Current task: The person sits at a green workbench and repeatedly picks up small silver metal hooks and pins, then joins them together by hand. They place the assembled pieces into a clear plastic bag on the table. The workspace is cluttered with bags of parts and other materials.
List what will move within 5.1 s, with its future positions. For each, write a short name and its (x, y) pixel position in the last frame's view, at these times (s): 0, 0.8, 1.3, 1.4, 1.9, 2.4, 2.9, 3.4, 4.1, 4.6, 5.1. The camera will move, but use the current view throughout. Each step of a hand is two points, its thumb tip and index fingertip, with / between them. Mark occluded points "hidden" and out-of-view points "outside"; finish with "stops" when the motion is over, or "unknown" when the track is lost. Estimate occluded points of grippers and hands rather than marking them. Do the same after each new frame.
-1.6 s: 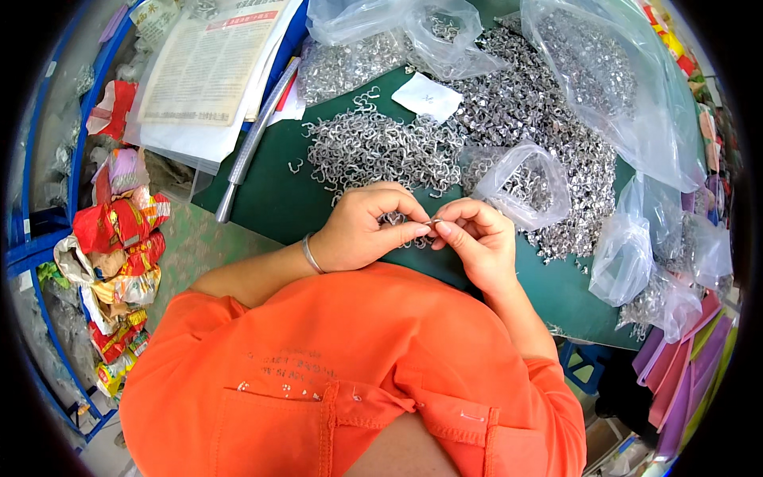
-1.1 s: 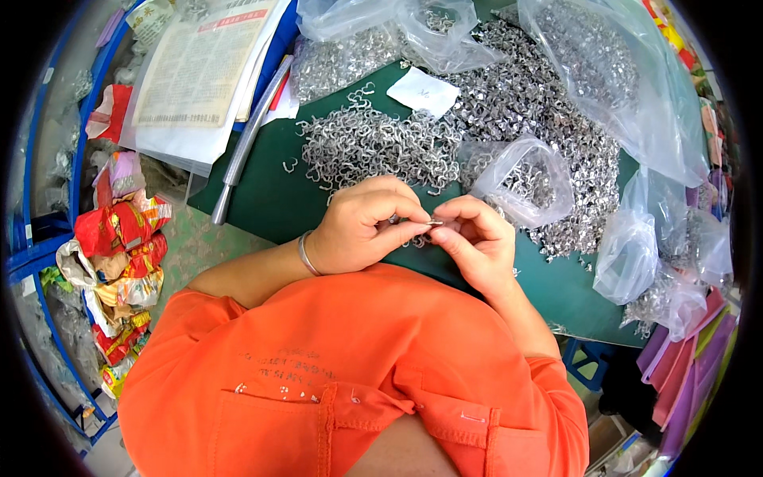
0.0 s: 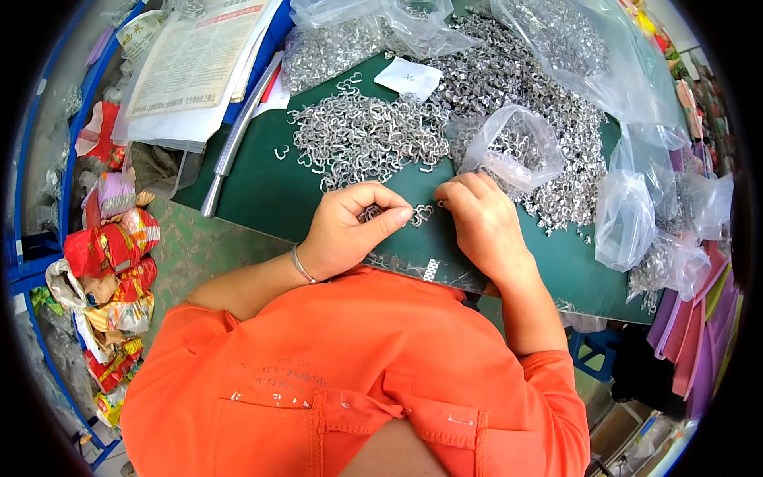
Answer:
bunch of small silver hooks: (371, 213) (385, 215) (376, 203) (379, 203) (384, 210) (388, 212) (387, 208) (390, 207) (392, 213) (388, 214) (388, 208)
left hand: (403, 218)/(405, 213) (413, 219)/(415, 211) (408, 205)/(406, 196) (410, 204)/(409, 196) (412, 219)/(413, 203) (417, 221)/(415, 208) (416, 212)/(416, 196) (418, 217)/(417, 206) (416, 219)/(419, 212) (418, 218)/(416, 212) (420, 208)/(416, 202)
right hand: (454, 207)/(446, 196) (437, 215)/(451, 192) (517, 170)/(517, 157) (459, 202)/(453, 192) (433, 211)/(438, 190) (432, 212)/(432, 185) (439, 205)/(443, 184) (434, 211)/(432, 194) (443, 209)/(439, 201) (450, 209)/(452, 197) (449, 217)/(454, 204)

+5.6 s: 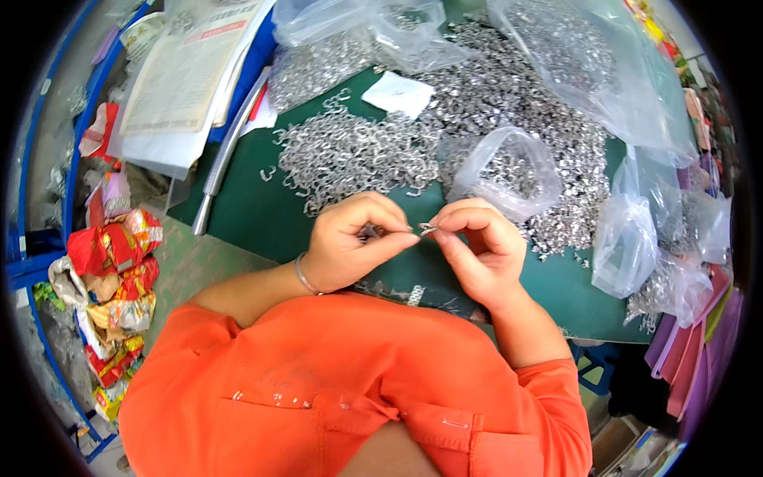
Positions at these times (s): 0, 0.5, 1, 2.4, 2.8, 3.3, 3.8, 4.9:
bunch of small silver hooks: (370, 233) (357, 229) (357, 224) (370, 227) (353, 218) (375, 231) (367, 231) (352, 210)
small silver hook: (428, 228) (492, 195) (514, 187) hidden hidden hidden hidden hidden
small silver hook: hidden hidden hidden (413, 225) (388, 228) (411, 238) (415, 233) hidden
left hand: (406, 237)/(397, 231) (390, 230)/(382, 231) (390, 225)/(381, 226) (400, 231)/(397, 224) (372, 221)/(369, 220) (403, 244)/(402, 226) (403, 241)/(397, 234) (388, 213)/(383, 208)
right hand: (440, 235)/(441, 226) (507, 201)/(504, 186) (525, 195)/(531, 182) (422, 230)/(430, 197) (419, 239)/(419, 218) (418, 240)/(421, 213) (423, 237)/(430, 205) (413, 239)/(408, 233)

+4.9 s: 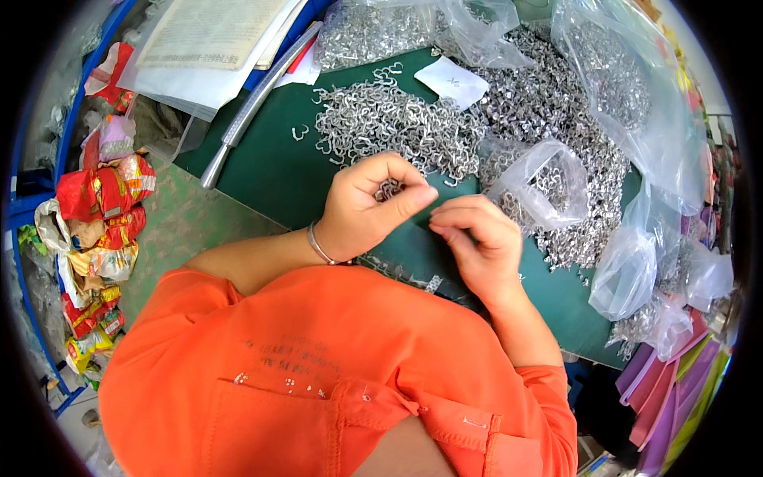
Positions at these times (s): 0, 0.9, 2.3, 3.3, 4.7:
bunch of small silver hooks: (389, 188) (392, 200) (388, 194) (401, 210) (390, 198)
small silver hook: hidden hidden (463, 198) (446, 212) hidden
left hand: (427, 199)/(421, 193) (433, 207)/(425, 203) (426, 194)/(419, 195) (436, 220)/(434, 209) (415, 207)/(419, 195)
right hand: (439, 228)/(439, 223) (535, 222)/(547, 216) (473, 206)/(469, 191) (451, 220)/(452, 206) (455, 215)/(455, 209)

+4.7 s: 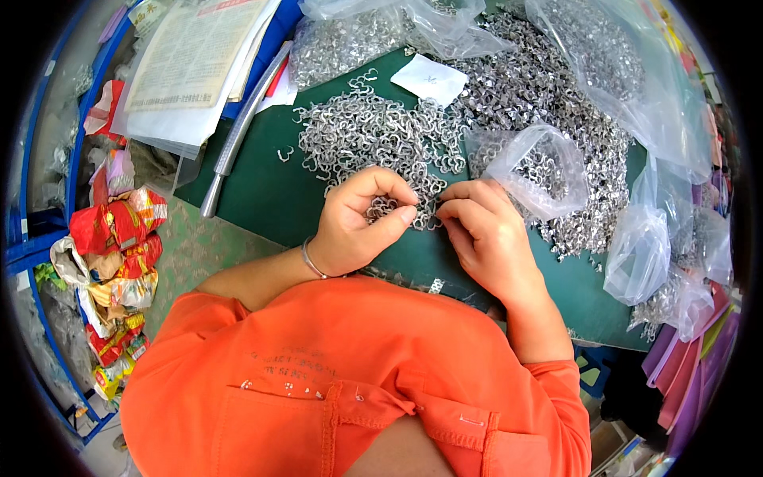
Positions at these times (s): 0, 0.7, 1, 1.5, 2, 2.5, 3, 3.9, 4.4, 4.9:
bunch of small silver hooks: (380, 207) (389, 214) (391, 216) (388, 219) (380, 209) (392, 221) (382, 213) (390, 211) stops
left hand: (406, 213)/(408, 201) (424, 222)/(422, 212) (423, 221)/(421, 213) (422, 225)/(423, 212) (419, 215)/(417, 205) (425, 231)/(424, 222) (421, 224)/(417, 214) (423, 217)/(425, 201) (424, 218)/(421, 211) (422, 214)/(426, 206)
right hand: (449, 216)/(448, 210) (438, 223)/(450, 201) (445, 221)/(458, 204) (487, 219)/(489, 211) (461, 221)/(454, 207) (442, 225)/(452, 201) (499, 208)/(507, 202) (449, 218)/(449, 202) (448, 216)/(453, 202) (445, 220)/(444, 203)

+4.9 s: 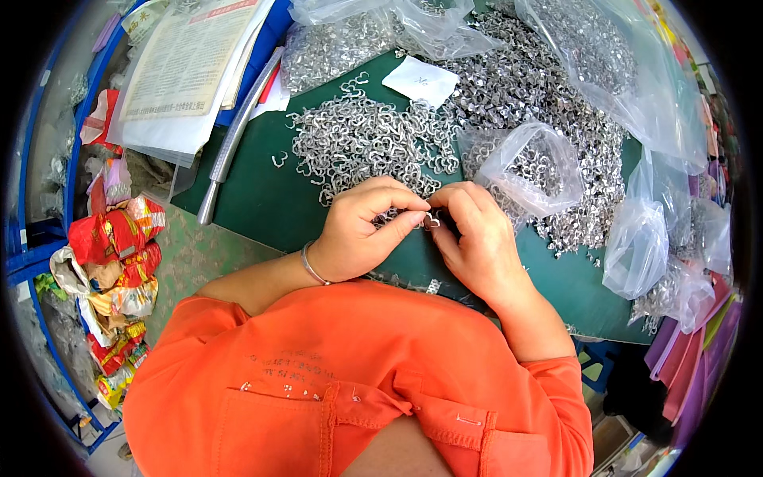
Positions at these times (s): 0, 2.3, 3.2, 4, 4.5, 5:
small silver hook: hidden hidden (427, 201) (428, 213) (441, 224) (437, 218)
left hand: (417, 216)/(420, 207) (390, 207)/(391, 205) (411, 208)/(408, 203) (409, 216)/(406, 212) (389, 213)/(395, 204) (418, 226)/(418, 218)
right hand: (441, 221)/(439, 204) (419, 220)/(423, 211) (444, 217)/(448, 205) (448, 211)/(457, 202) (448, 226)/(448, 209) (439, 224)/(449, 191)

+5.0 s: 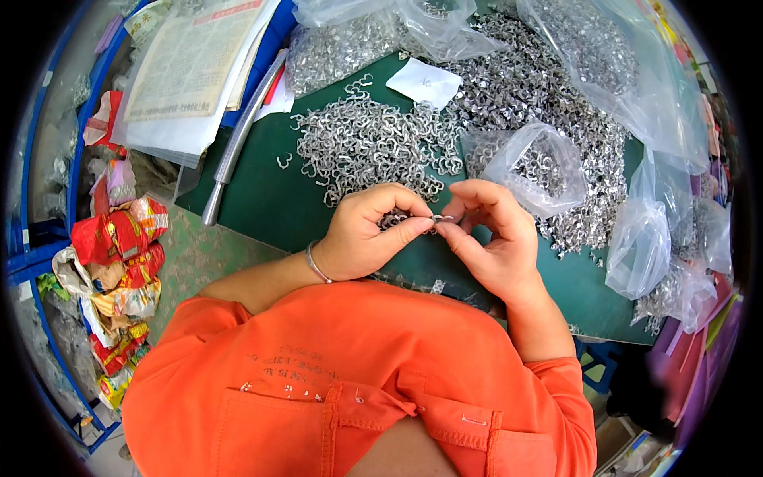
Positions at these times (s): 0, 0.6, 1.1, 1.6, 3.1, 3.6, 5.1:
left hand: (422, 227)/(422, 219) (417, 220)/(419, 215) (394, 207)/(404, 211) (426, 233)/(425, 219) (378, 187)/(401, 191) (424, 221)/(423, 210) (394, 196)/(400, 197)
right hand: (443, 224)/(453, 192) (443, 224)/(453, 202) (441, 227)/(443, 212) (433, 234)/(444, 209) (440, 231)/(435, 220) (437, 224)/(445, 195) (433, 220)/(426, 210)

